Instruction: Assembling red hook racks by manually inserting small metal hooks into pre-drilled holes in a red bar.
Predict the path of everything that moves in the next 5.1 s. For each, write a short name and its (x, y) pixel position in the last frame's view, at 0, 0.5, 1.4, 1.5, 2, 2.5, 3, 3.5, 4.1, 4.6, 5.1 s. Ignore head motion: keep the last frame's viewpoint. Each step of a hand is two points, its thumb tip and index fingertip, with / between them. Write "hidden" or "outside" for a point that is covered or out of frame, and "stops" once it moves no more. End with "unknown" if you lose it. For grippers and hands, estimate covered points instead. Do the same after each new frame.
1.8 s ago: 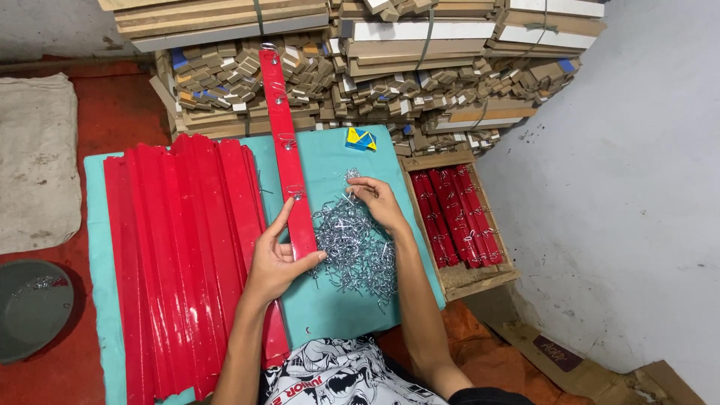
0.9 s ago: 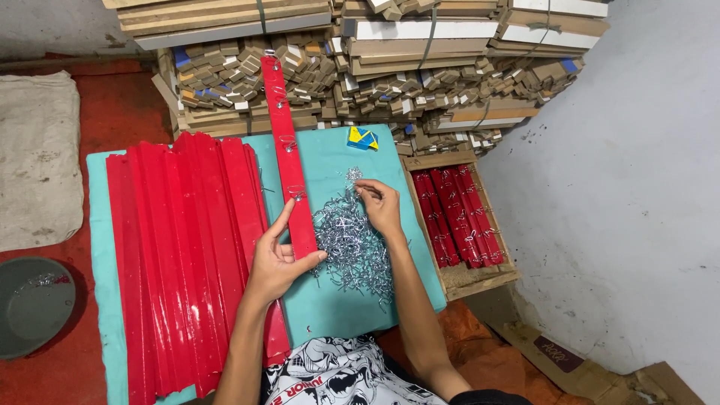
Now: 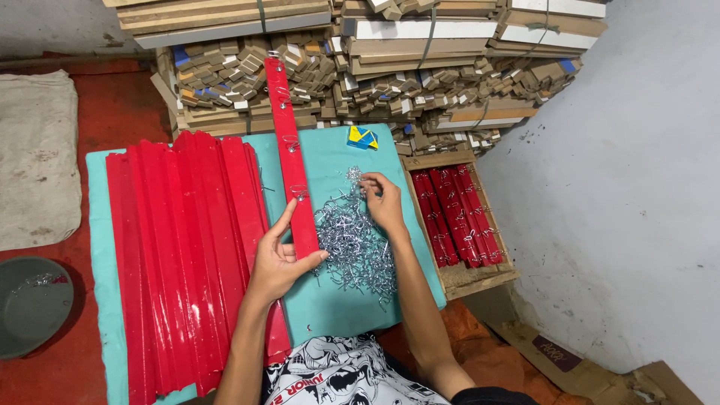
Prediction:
right hand: (367, 188)/(361, 176) (346, 185)/(340, 184) (336, 187)/(333, 181) (339, 187)/(336, 180) (343, 184)/(341, 178) (339, 182)/(338, 174) (342, 178)/(341, 171) (342, 185)/(336, 178) (341, 196)/(339, 174) (345, 186)/(339, 177) (340, 196)/(337, 189)

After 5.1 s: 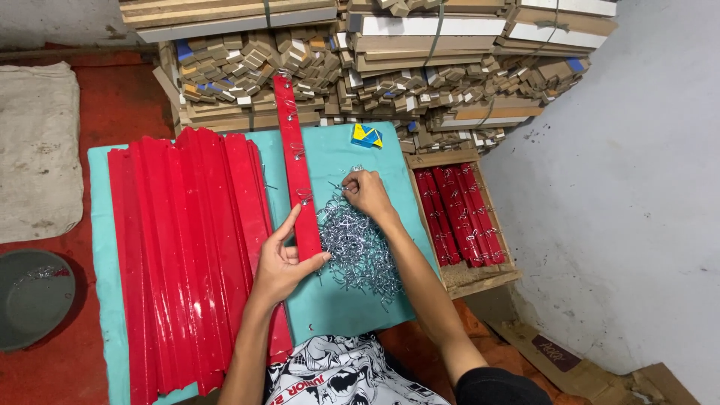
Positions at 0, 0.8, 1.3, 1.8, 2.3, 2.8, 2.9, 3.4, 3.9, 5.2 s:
red bar with metal hooks: (297, 168) (296, 165) (293, 165) (292, 163) (291, 162) (290, 156) (290, 154) (286, 146) stops
small metal hook: hidden hidden hidden hidden hidden (339, 191) (338, 194) (323, 214) (317, 221) (314, 222)
left hand: (327, 260)/(298, 206) (328, 259)/(297, 202) (327, 258)/(294, 203) (325, 260)/(292, 205) (327, 258)/(291, 202) (327, 261)/(292, 205) (328, 260)/(293, 202) (328, 254)/(287, 189) stops
right hand: (344, 194)/(341, 186) (345, 185)/(341, 176) (335, 199)/(341, 196) (322, 195)/(323, 191) (332, 186)/(334, 181) (339, 188)/(341, 181) (338, 193)/(341, 184) (325, 222)/(330, 208) (319, 220)/(323, 210) (314, 226)/(318, 219)

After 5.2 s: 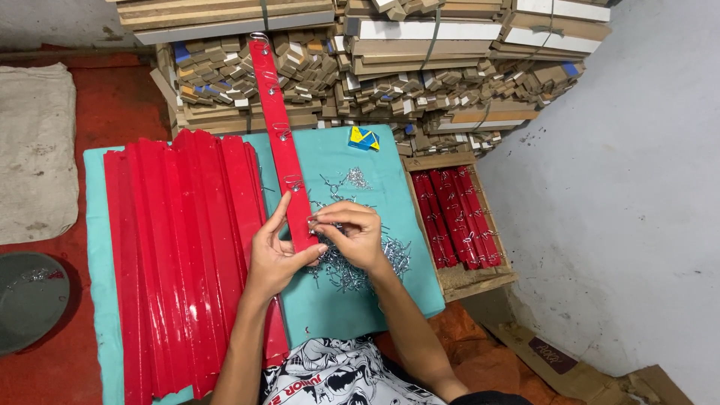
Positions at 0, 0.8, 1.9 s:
red bar with metal hooks: (283, 146) (289, 146) (320, 204)
small metal hook: (312, 224) (307, 244) (312, 327)
left hand: (323, 253)/(283, 193) (324, 263)/(287, 197) (330, 348)/(294, 259)
right hand: (312, 228)/(316, 221) (312, 248)/(313, 244) (328, 86)/(324, 76)

